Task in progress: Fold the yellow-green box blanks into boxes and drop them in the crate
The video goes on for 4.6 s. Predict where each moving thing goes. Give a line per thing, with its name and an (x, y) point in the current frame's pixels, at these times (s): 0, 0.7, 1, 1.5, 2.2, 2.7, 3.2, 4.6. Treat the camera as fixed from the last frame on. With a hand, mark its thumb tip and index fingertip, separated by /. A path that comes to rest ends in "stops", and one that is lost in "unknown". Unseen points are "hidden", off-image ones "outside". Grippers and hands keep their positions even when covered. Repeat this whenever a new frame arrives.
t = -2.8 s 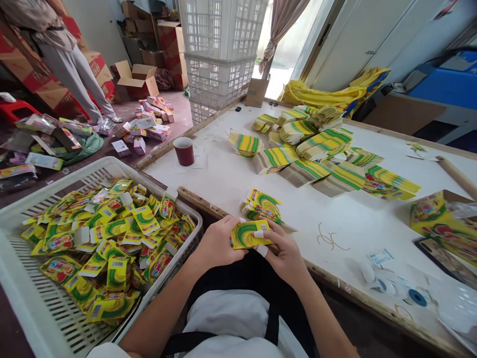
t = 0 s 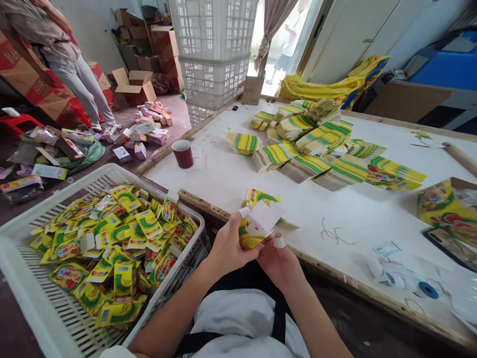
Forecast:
yellow-green carton: (255, 228) (257, 237) (250, 239) (251, 233) (148, 231) stops
yellow-green carton: (264, 198) (264, 198) (264, 198) (264, 198) (264, 202) (238, 224) (229, 228) (262, 231)
left hand: (261, 246)/(249, 214) (251, 252)/(251, 230) (251, 250)/(253, 225) (248, 247)/(247, 223) (179, 206)/(196, 199) (231, 222)/(241, 207) (221, 218)/(236, 214) (257, 226)/(256, 216)
right hand: (271, 232)/(253, 233) (257, 228)/(248, 218) (254, 243)/(245, 221) (261, 240)/(252, 234) (280, 216)/(276, 205) (250, 239)/(256, 221) (234, 255)/(244, 226) (268, 239)/(264, 231)

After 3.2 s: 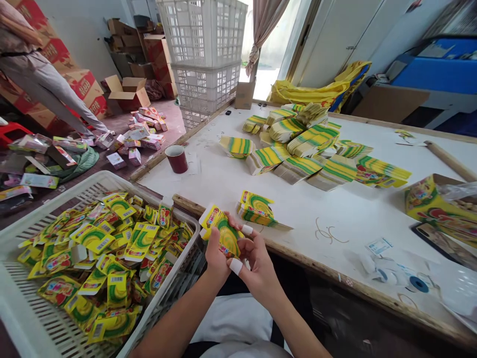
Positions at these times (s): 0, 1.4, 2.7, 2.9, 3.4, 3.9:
yellow-green carton: (223, 233) (257, 234) (259, 241) (257, 241) (264, 240) (263, 249)
left hand: (215, 223)/(231, 219) (251, 230)/(251, 220) (265, 263)/(253, 223) (265, 262)/(251, 220) (265, 260)/(252, 225) (261, 262)/(259, 237)
right hand: (229, 260)/(239, 230) (263, 242)/(259, 234) (269, 228)/(263, 229) (267, 229)/(261, 239) (267, 234)/(254, 227) (270, 239)/(257, 226)

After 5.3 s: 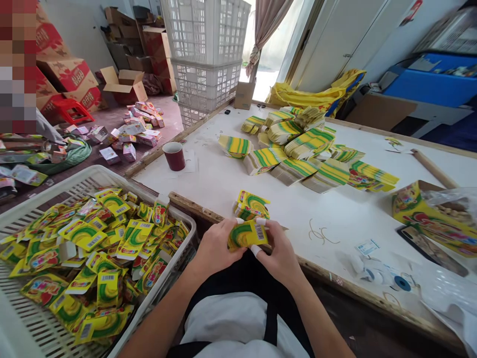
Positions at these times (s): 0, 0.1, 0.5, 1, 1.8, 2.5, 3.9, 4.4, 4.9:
yellow-green carton: (248, 234) (244, 233) (130, 206) stops
yellow-green carton: (253, 203) (253, 203) (254, 205) (223, 230) (241, 243) (256, 245) (248, 243) (243, 234) hidden
left hand: (244, 247)/(243, 228) (240, 236)/(237, 225) (149, 216)/(177, 203) (214, 225)/(233, 219) (236, 238)/(236, 215) (262, 266)/(254, 225) (247, 257)/(249, 238) (243, 249)/(243, 229) (176, 209)/(189, 203)
right hand: (253, 245)/(253, 223) (251, 242)/(257, 213) (268, 221)/(265, 209) (234, 258)/(240, 231) (267, 243)/(251, 247) (270, 226)/(258, 231) (251, 252)/(256, 219) (247, 244)/(243, 237) (269, 219)/(267, 208)

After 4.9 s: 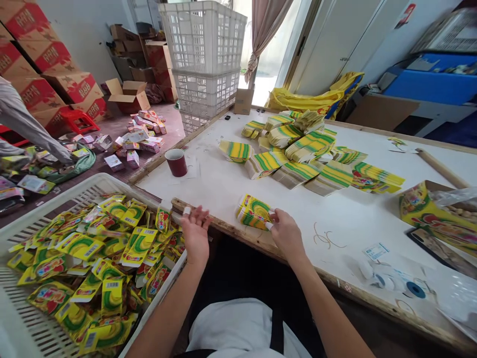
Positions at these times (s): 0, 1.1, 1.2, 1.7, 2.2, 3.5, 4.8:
yellow-green carton: (256, 210) (243, 241) (248, 236) (240, 228) (254, 238) (252, 237) (87, 247)
left hand: (178, 215)/(191, 208) (236, 231)/(237, 227) (230, 232)/(237, 223) (248, 251)/(237, 219) (256, 254)/(247, 225) (248, 249)/(246, 228) (211, 221)/(214, 213)
right hand: (271, 222)/(269, 211) (254, 241)/(251, 243) (264, 240)/(258, 240) (255, 243)/(248, 241) (266, 230)/(255, 227) (263, 245)/(256, 227) (272, 224)/(272, 209)

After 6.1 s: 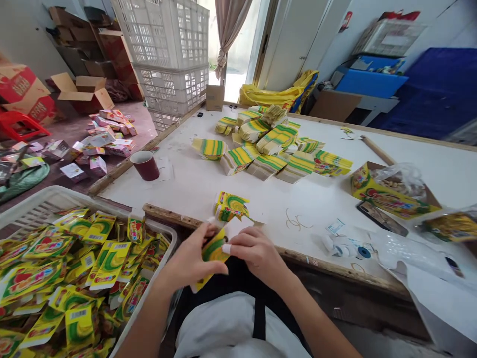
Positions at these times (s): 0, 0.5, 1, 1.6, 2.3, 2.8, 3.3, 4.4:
yellow-green carton: (218, 250) (222, 231) (226, 246) (230, 245) (227, 239) (220, 242) (124, 228) (71, 259)
left hand: (227, 269)/(220, 225) (230, 242)/(213, 220) (234, 253)/(220, 225) (229, 250)/(222, 233) (221, 247)/(221, 228) (222, 252)/(221, 232) (127, 233)/(136, 207) (211, 226)/(215, 226)
right hand: (235, 247)/(223, 254) (234, 241)/(242, 229) (234, 230)/(223, 237) (229, 241)/(223, 234) (237, 242)/(226, 215) (229, 250)/(220, 248) (244, 216)/(246, 198) (248, 216)/(250, 201)

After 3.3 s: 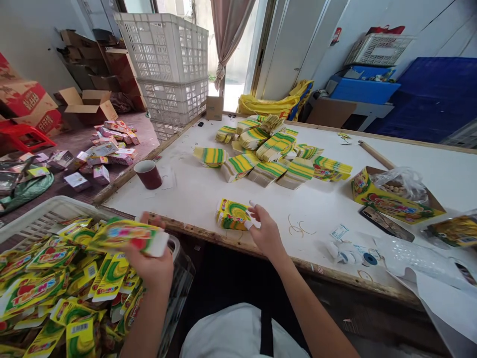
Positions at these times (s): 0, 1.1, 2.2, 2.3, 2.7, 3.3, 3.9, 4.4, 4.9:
yellow-green carton: (128, 237) (75, 269) stops
yellow-green carton: (235, 211) (237, 209) (223, 256) (216, 268) (226, 242) (231, 246) (233, 252) (229, 255) (228, 248)
left hand: (131, 242)/(139, 216) (213, 234)/(217, 233) (182, 242)/(215, 229) (228, 277)/(224, 235) (233, 256)/(215, 227) (237, 262)/(223, 239) (229, 270)/(228, 243) (232, 266)/(228, 239) (231, 259)/(225, 240)
right hand: (246, 223)/(247, 205) (250, 223)/(252, 208) (246, 245)/(234, 252) (237, 257)/(228, 263) (241, 249)/(249, 238) (246, 247)/(229, 236) (235, 247)/(223, 243) (230, 260)/(221, 236) (238, 252)/(227, 242)

